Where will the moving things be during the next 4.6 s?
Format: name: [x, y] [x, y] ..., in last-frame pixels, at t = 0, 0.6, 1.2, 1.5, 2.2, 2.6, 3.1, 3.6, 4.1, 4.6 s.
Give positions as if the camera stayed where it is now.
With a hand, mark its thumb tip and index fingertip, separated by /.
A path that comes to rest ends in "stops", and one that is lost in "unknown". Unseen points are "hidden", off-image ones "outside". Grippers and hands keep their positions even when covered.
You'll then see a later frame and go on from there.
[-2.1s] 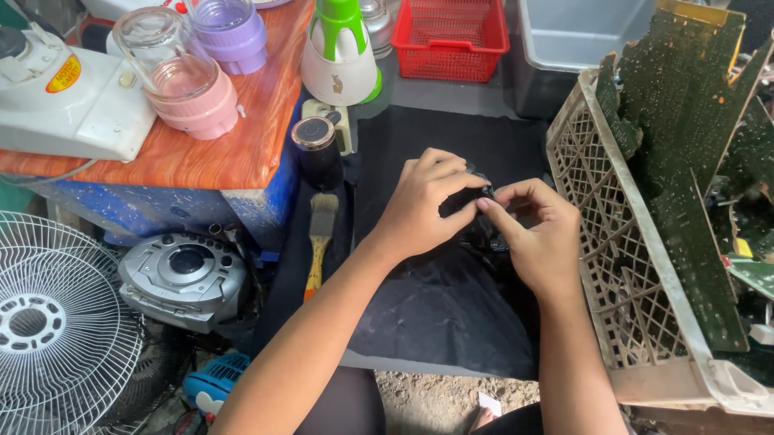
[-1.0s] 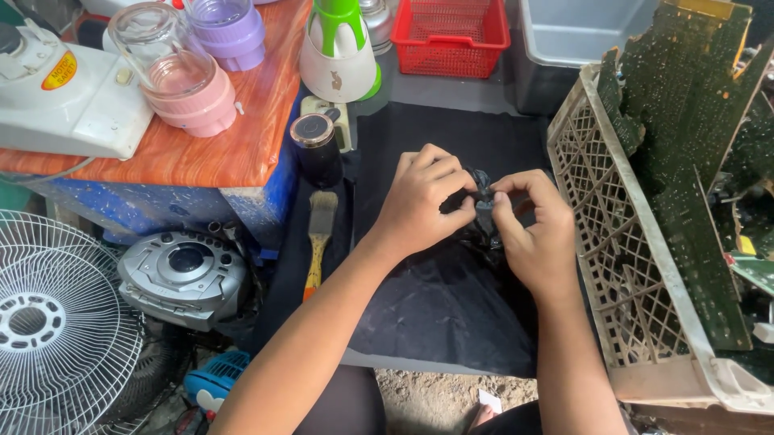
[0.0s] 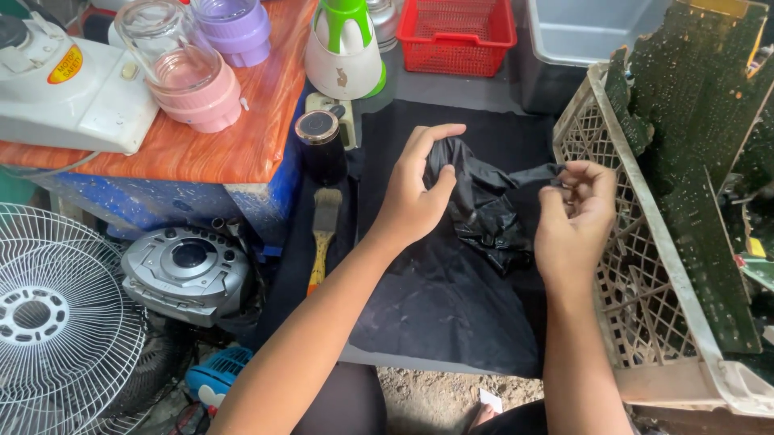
left hand: [444, 167]/[465, 126] [445, 166]/[464, 116] [458, 180]/[483, 151] [486, 211]/[498, 150] [465, 176]/[486, 145] [488, 201]/[484, 145] [452, 164]/[461, 159] [486, 208]/[483, 157] [471, 187]/[476, 157] [469, 183]/[475, 150]
right hand: [554, 188]/[570, 169] [517, 185]/[520, 183] [526, 184]/[518, 176] [529, 181]/[523, 183] [488, 205]/[504, 176] [510, 188]/[499, 191] [489, 207]/[491, 203] [506, 195]/[509, 183] [504, 191]/[535, 183] [499, 196]/[505, 190]

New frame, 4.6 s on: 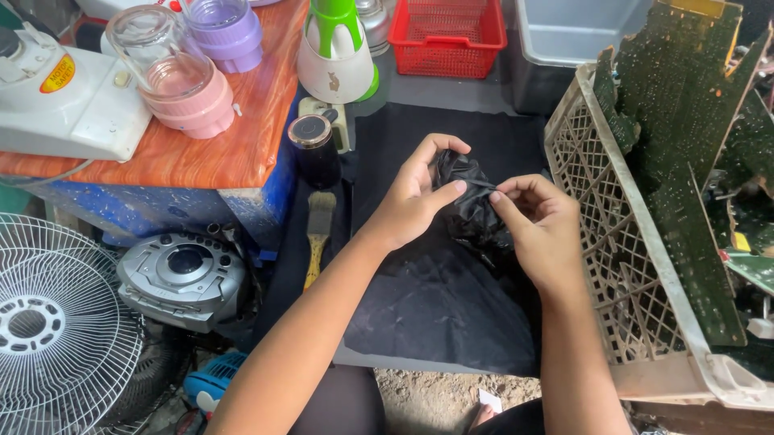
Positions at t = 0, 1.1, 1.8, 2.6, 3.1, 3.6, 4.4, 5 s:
left hand: [461, 184]/[466, 151] [457, 197]/[470, 157] [468, 192]/[468, 155] [455, 189]/[460, 154] [456, 202]/[475, 166] [472, 210]/[477, 161] [470, 190]/[467, 151] [463, 179]/[457, 144]
right hand: [492, 196]/[498, 190] [474, 205]/[496, 204] [479, 203]/[484, 200] [490, 197]/[491, 200] [484, 196]/[492, 202] [496, 184]/[489, 213] [490, 189]/[517, 188] [474, 206]/[482, 203]

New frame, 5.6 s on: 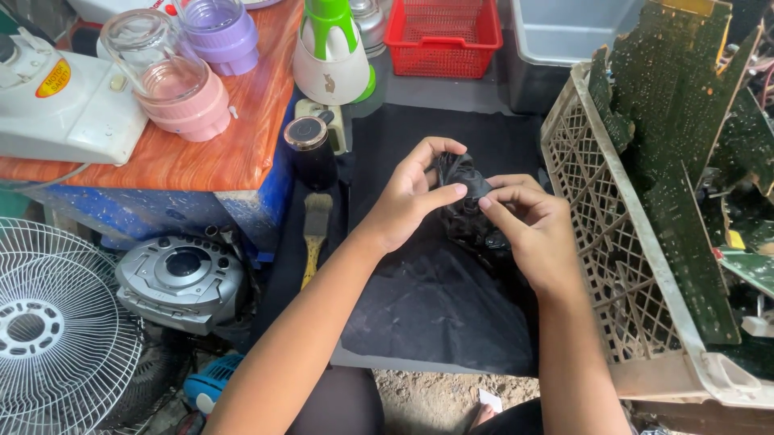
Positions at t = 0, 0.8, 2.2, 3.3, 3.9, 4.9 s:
left hand: [464, 189]/[461, 151] [463, 194]/[459, 148] [450, 189]/[460, 163] [461, 199]/[462, 158] [442, 204]/[463, 157] [461, 203]/[460, 156]

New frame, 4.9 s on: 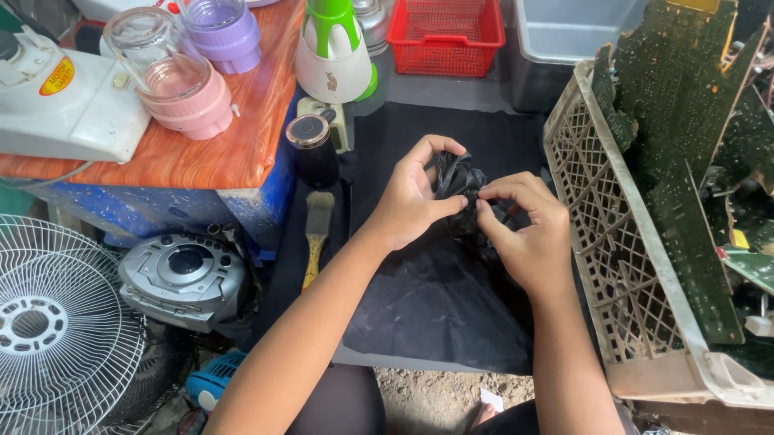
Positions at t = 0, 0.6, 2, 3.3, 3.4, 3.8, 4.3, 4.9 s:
right hand: [480, 201]/[479, 198] [489, 197]/[487, 201] [478, 201]/[481, 197] [477, 205]/[480, 204] [480, 200]/[479, 204] [478, 204]/[482, 206] [494, 198]/[495, 210] [477, 206]/[480, 200]

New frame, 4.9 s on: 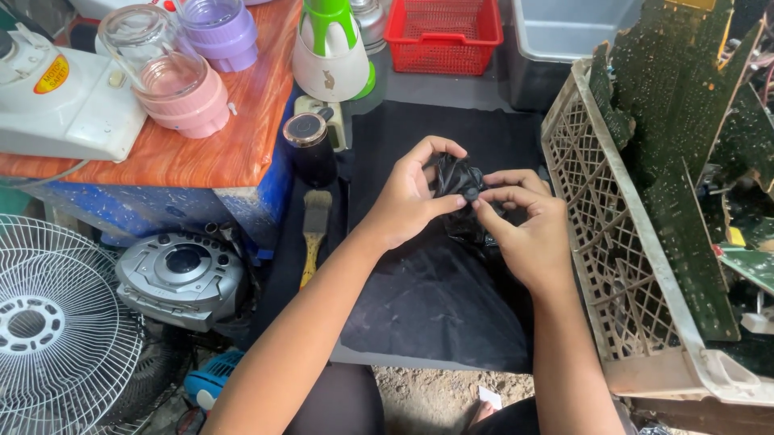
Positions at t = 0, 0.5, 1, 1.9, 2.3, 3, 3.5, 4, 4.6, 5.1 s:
black plastic bag: [466, 203] [473, 210] [467, 208] [465, 208] [470, 215] [475, 216] [475, 214] [470, 216] [478, 222] [477, 221]
left hand: [463, 202]/[463, 156] [462, 201]/[467, 163] [441, 188]/[455, 160] [446, 169]/[438, 146] [475, 189]/[477, 189] [476, 185]/[480, 194] [474, 179]/[483, 186] [475, 189]/[481, 191] [476, 201]/[485, 184] [468, 198]/[476, 191]
right hand: [475, 204]/[479, 198] [490, 205]/[488, 209] [481, 201]/[484, 200] [486, 203]/[489, 203] [483, 203]/[485, 200] [489, 191]/[486, 196] [490, 185]/[496, 179] [481, 192]/[486, 192] [483, 199]/[488, 198] [496, 202]/[491, 213]

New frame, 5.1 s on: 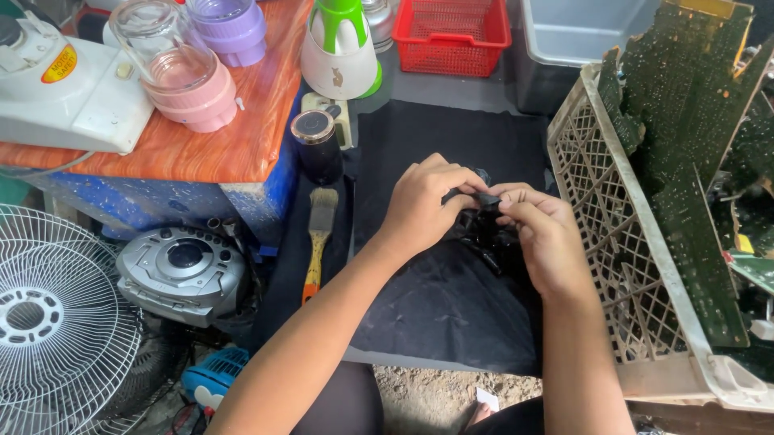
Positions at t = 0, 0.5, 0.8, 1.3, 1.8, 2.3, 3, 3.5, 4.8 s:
right hand: [503, 203]/[498, 215] [500, 197]/[506, 190] [494, 199]/[496, 191] [490, 201]/[493, 200] [505, 196]/[506, 201] [504, 203]/[503, 206] [487, 202]/[493, 200] [490, 200]/[493, 200] [495, 199]/[500, 194]

